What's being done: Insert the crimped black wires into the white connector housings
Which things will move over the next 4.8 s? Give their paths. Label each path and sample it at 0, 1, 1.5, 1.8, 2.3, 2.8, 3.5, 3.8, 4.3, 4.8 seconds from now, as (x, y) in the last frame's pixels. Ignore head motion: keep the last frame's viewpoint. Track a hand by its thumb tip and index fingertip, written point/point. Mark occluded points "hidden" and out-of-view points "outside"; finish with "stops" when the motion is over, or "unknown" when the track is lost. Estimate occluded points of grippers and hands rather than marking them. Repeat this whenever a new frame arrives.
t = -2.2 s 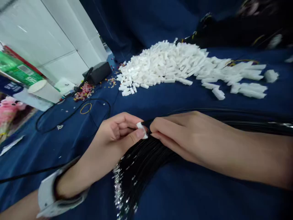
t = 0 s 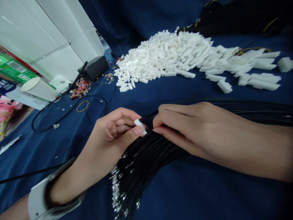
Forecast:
white connector housing: (141, 126) (132, 114) (129, 114) (130, 118) (129, 116) (128, 117) (128, 117) (128, 115) (138, 131) (141, 136)
small bunch of crimped black wires: (155, 114) (170, 96) (165, 96) (158, 101) (157, 107) (156, 109) (156, 110) (156, 109) (150, 121) (152, 127)
left hand: (149, 126)/(143, 121) (143, 113)/(134, 109) (141, 117)/(133, 111) (143, 121)/(134, 112) (143, 120)/(128, 109) (143, 121)/(129, 110) (145, 128)/(126, 115) (144, 119)/(129, 115) (146, 123)/(137, 121) (153, 131)/(141, 127)
right hand: (160, 128)/(161, 133) (160, 135)/(163, 147) (160, 129)/(160, 138) (167, 94)/(168, 103) (167, 99)/(169, 109) (164, 102)/(168, 110) (161, 108)/(166, 119) (161, 108)/(166, 122) (158, 118)/(160, 124) (165, 126)/(166, 135)

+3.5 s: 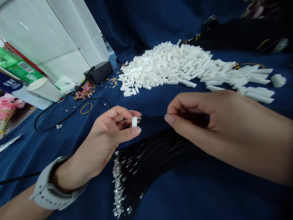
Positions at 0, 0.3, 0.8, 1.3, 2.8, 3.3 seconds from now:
white connector housing: (135, 122) (135, 121) (144, 136) (147, 141) (149, 139) (145, 132)
small bunch of crimped black wires: (161, 117) (161, 116) (155, 127) (156, 133) (158, 132) (156, 126)
left hand: (150, 134)/(133, 120) (149, 125)/(135, 120) (152, 129)/(143, 127) (158, 137)/(148, 132) (158, 132)/(156, 131) (154, 129)/(151, 129)
right hand: (166, 115)/(170, 126) (166, 116)/(170, 128) (162, 125)/(163, 130) (168, 132)/(169, 141) (165, 128)/(165, 134) (169, 130)/(164, 135)

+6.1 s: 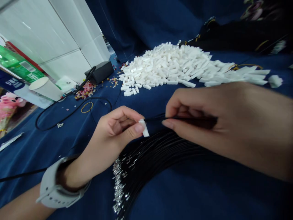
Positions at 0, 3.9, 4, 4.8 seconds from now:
white connector housing: (144, 128) (143, 127) (142, 127) (148, 136)
small bunch of crimped black wires: (162, 116) (167, 115) (167, 116) (154, 128)
left hand: (153, 126)/(146, 121) (146, 123)/(144, 120) (146, 123)/(143, 120) (154, 134)/(154, 128)

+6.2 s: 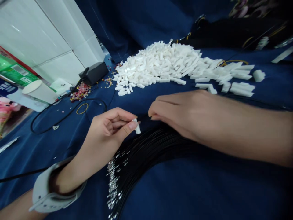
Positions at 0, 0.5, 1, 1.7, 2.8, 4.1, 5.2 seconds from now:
white connector housing: (136, 126) (131, 121) (131, 120) (129, 118) (137, 125) (141, 131) (140, 129)
small bunch of crimped black wires: (146, 116) (163, 104) (144, 111) (156, 107) (153, 110) (168, 107) (151, 120)
crimped black wire: hidden hidden (150, 125) (163, 118) (153, 126) (153, 135) (151, 133)
left hand: (143, 125)/(138, 120) (137, 115)/(132, 114) (139, 119)/(133, 110) (134, 119)/(132, 110) (146, 127)/(139, 117) (149, 132)/(144, 122) (154, 133)/(143, 119)
right hand: (166, 115)/(157, 118) (162, 155)/(157, 158) (155, 121)/(144, 124) (168, 111)/(171, 119) (162, 122)/(162, 125) (157, 128)/(163, 136) (155, 129)/(160, 132)

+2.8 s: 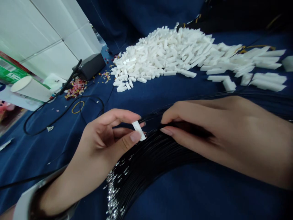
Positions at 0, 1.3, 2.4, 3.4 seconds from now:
white connector housing: (139, 130) (145, 140) (144, 137) (145, 140)
small bunch of crimped black wires: (159, 111) (180, 108) (157, 125) (182, 113)
crimped black wire: (158, 130) (159, 141) (156, 138) (158, 141)
left hand: (150, 132)/(142, 120) (154, 139)/(148, 128) (161, 143)/(147, 123) (153, 139)/(156, 131)
right hand: (170, 126)/(170, 128) (165, 133)/(171, 142) (162, 134)/(167, 137) (167, 141)/(167, 145)

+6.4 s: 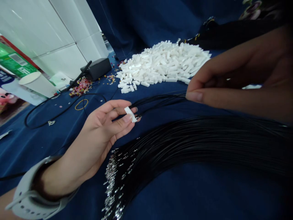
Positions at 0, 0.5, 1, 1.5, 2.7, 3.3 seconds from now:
white connector housing: (130, 114) (131, 115) (140, 124) (143, 130) (147, 132) (147, 132)
small bunch of crimped black wires: (165, 96) (165, 96) (166, 106) (177, 107) (181, 107) (182, 106)
crimped black wire: (165, 105) (165, 107) (167, 122) (155, 135) (163, 135) (161, 136)
left hand: (138, 113)/(132, 103) (143, 117)/(133, 104) (148, 124)/(143, 115) (153, 128)/(150, 120) (157, 134)/(152, 119) (158, 132)/(157, 119)

